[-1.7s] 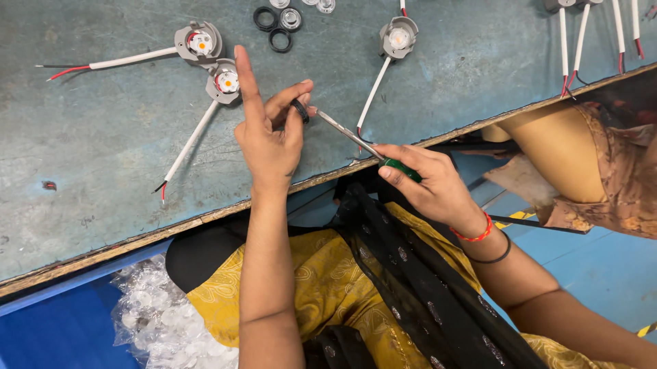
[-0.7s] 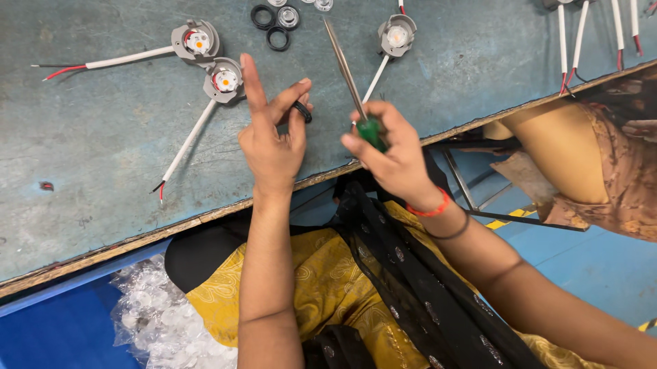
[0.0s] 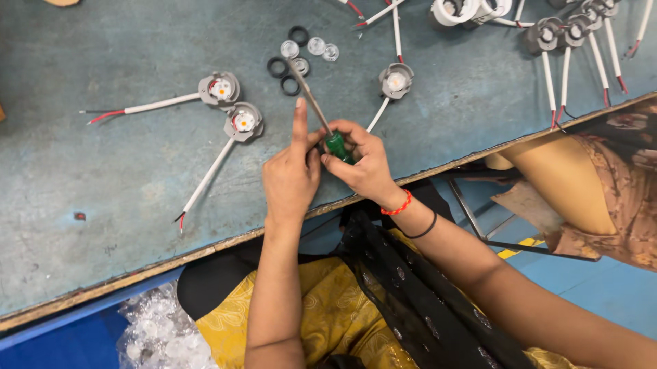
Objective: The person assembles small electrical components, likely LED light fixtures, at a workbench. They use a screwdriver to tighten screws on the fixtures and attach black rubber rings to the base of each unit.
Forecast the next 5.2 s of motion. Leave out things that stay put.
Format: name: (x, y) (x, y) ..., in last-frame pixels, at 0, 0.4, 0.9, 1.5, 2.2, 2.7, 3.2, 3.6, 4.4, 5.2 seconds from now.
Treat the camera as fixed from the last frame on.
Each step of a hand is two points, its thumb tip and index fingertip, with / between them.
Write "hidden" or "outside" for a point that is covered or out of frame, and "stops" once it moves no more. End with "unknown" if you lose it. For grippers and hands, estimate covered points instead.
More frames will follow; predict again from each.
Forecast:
green-handled screwdriver: (323, 123) (319, 126) (320, 127) (361, 122) (371, 157) (366, 180) stops
black rubber ring: (320, 150) (324, 150) (329, 150) (335, 149) (323, 160) (311, 155) (313, 158) (310, 155) (310, 153) (306, 151)
left hand: (314, 148)/(297, 102) (316, 151)/(303, 107) (316, 150)/(298, 103) (329, 158)/(316, 140) (331, 175)/(322, 145) (316, 166)/(315, 137) (315, 172)/(316, 142) (310, 160)/(313, 137) (308, 157)/(311, 139) (312, 154)/(305, 136)
right hand: (325, 158)/(327, 128) (330, 159)/(327, 131) (331, 158)/(327, 127) (345, 159)/(351, 126) (380, 179)/(371, 161) (377, 197)/(372, 178) stops

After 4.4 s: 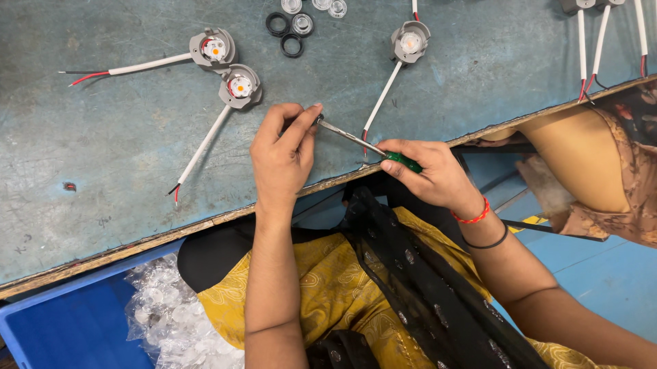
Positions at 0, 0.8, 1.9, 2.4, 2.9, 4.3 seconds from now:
green-handled screwdriver: (373, 148) (377, 150) (411, 113) (412, 125) (389, 144) (381, 156)
black rubber ring: (315, 119) (311, 117) (309, 118) (306, 107) (323, 106) (328, 113)
left hand: (314, 124)/(317, 103) (318, 120)/(311, 100) (327, 125)/(313, 122) (314, 117)/(301, 105) (325, 120)/(321, 109) (331, 122)/(328, 110)
right hand: (384, 167)/(381, 147) (388, 167)/(385, 151) (420, 136)/(411, 119) (411, 115)/(390, 107) (361, 125)/(344, 118) (347, 123)/(346, 149)

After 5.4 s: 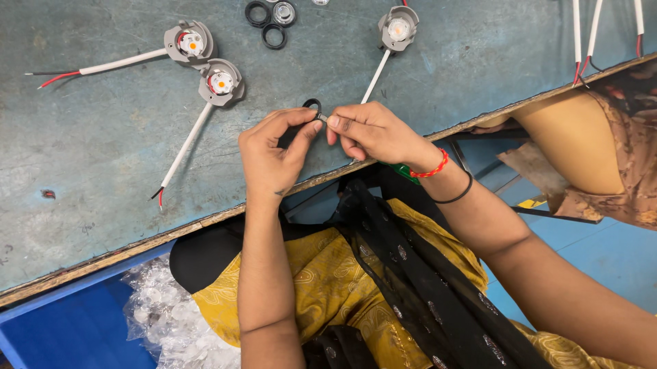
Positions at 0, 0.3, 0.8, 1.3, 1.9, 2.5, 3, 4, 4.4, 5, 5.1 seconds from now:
green-handled screwdriver: (372, 149) (370, 148) (369, 146) (371, 147) (371, 147) (385, 125) stops
right hand: (334, 119)/(336, 145) (333, 120)/(336, 145) (329, 119)/(333, 144) (330, 120)/(335, 145) (329, 120)/(335, 144) (341, 120)/(329, 102) (332, 122)/(325, 108) stops

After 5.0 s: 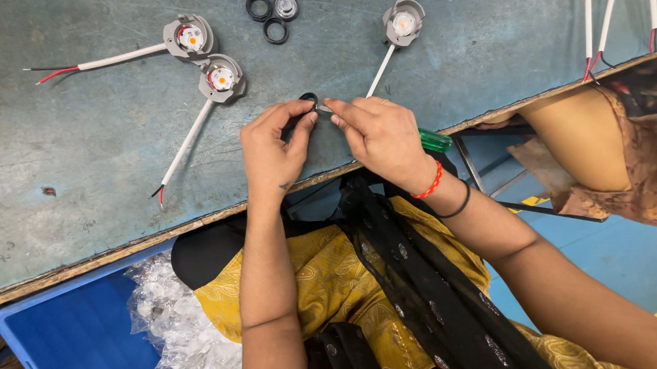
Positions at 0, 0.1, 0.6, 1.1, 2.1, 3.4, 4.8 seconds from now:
green-handled screwdriver: (384, 125) (386, 125) (379, 127) (407, 105) (469, 92) (452, 43) (452, 43)
black rubber ring: (308, 101) (307, 102) (304, 100) (310, 99) (266, 107) (288, 98) (394, 81)
left hand: (312, 115)/(308, 104) (311, 116)/(307, 104) (310, 112)/(305, 102) (313, 111)/(309, 99) (270, 106)/(261, 111) (298, 94)/(289, 92) (390, 72)/(381, 65)
right hand: (336, 121)/(326, 102) (338, 122)/(326, 102) (333, 118)/(320, 98) (363, 91)/(354, 73) (400, 105)/(413, 94) (392, 32)/(417, 40) (388, 94)/(394, 62)

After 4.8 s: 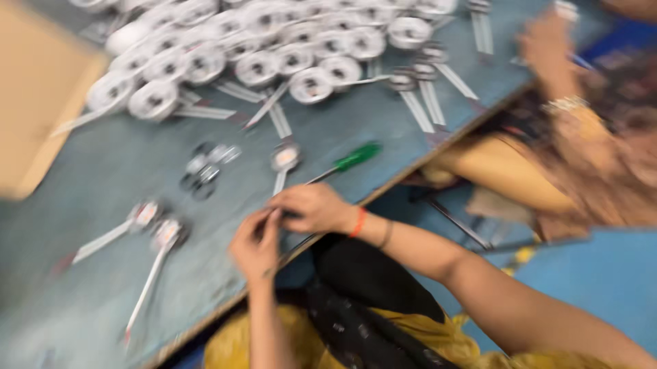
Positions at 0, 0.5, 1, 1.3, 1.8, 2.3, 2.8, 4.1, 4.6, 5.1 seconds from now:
black rubber ring: (279, 213) (269, 205) (258, 217) (258, 220) (262, 225) (263, 198) (266, 199) (259, 205) (237, 206) (234, 206)
gray LED fixture with white cable: (171, 232) (171, 232) (171, 232) (183, 228) (166, 231) (71, 264) stops
gray LED fixture with clear lens and white cable: (285, 158) (285, 158) (285, 158) (285, 158) (285, 158) (251, 165) (217, 203) (230, 198) (238, 206) (235, 205)
left hand: (272, 209)/(267, 207) (220, 227)/(209, 224) (188, 248)/(145, 244) (190, 240)/(166, 228) (185, 227)/(143, 218) (255, 185)/(234, 142) (239, 212)/(200, 184) (239, 221)/(205, 187) (247, 226)/(208, 186) (246, 225)/(206, 185)
right hand: (280, 223)/(270, 204) (271, 219)/(262, 196) (258, 231)/(244, 210) (260, 236)/(246, 213) (263, 237)/(250, 216) (260, 212)/(256, 189) (264, 212)/(261, 192) (258, 220)/(253, 197) (248, 220)/(229, 201) (243, 219)/(222, 199)

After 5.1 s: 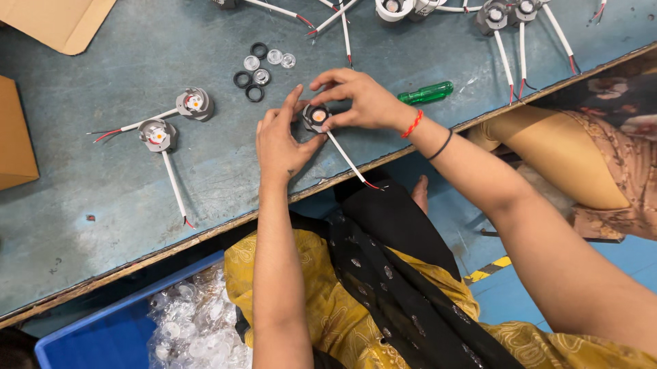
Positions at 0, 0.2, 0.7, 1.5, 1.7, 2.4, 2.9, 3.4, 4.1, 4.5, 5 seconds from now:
right hand: (327, 130)/(312, 104) (333, 120)/(323, 99) (333, 122)/(318, 110) (325, 122)/(320, 107) (326, 121)/(317, 108) (334, 115)/(318, 108) (330, 120)/(321, 109) (333, 123)/(327, 117) (329, 128)/(325, 114) (332, 126)/(322, 116) (334, 124)/(331, 119)

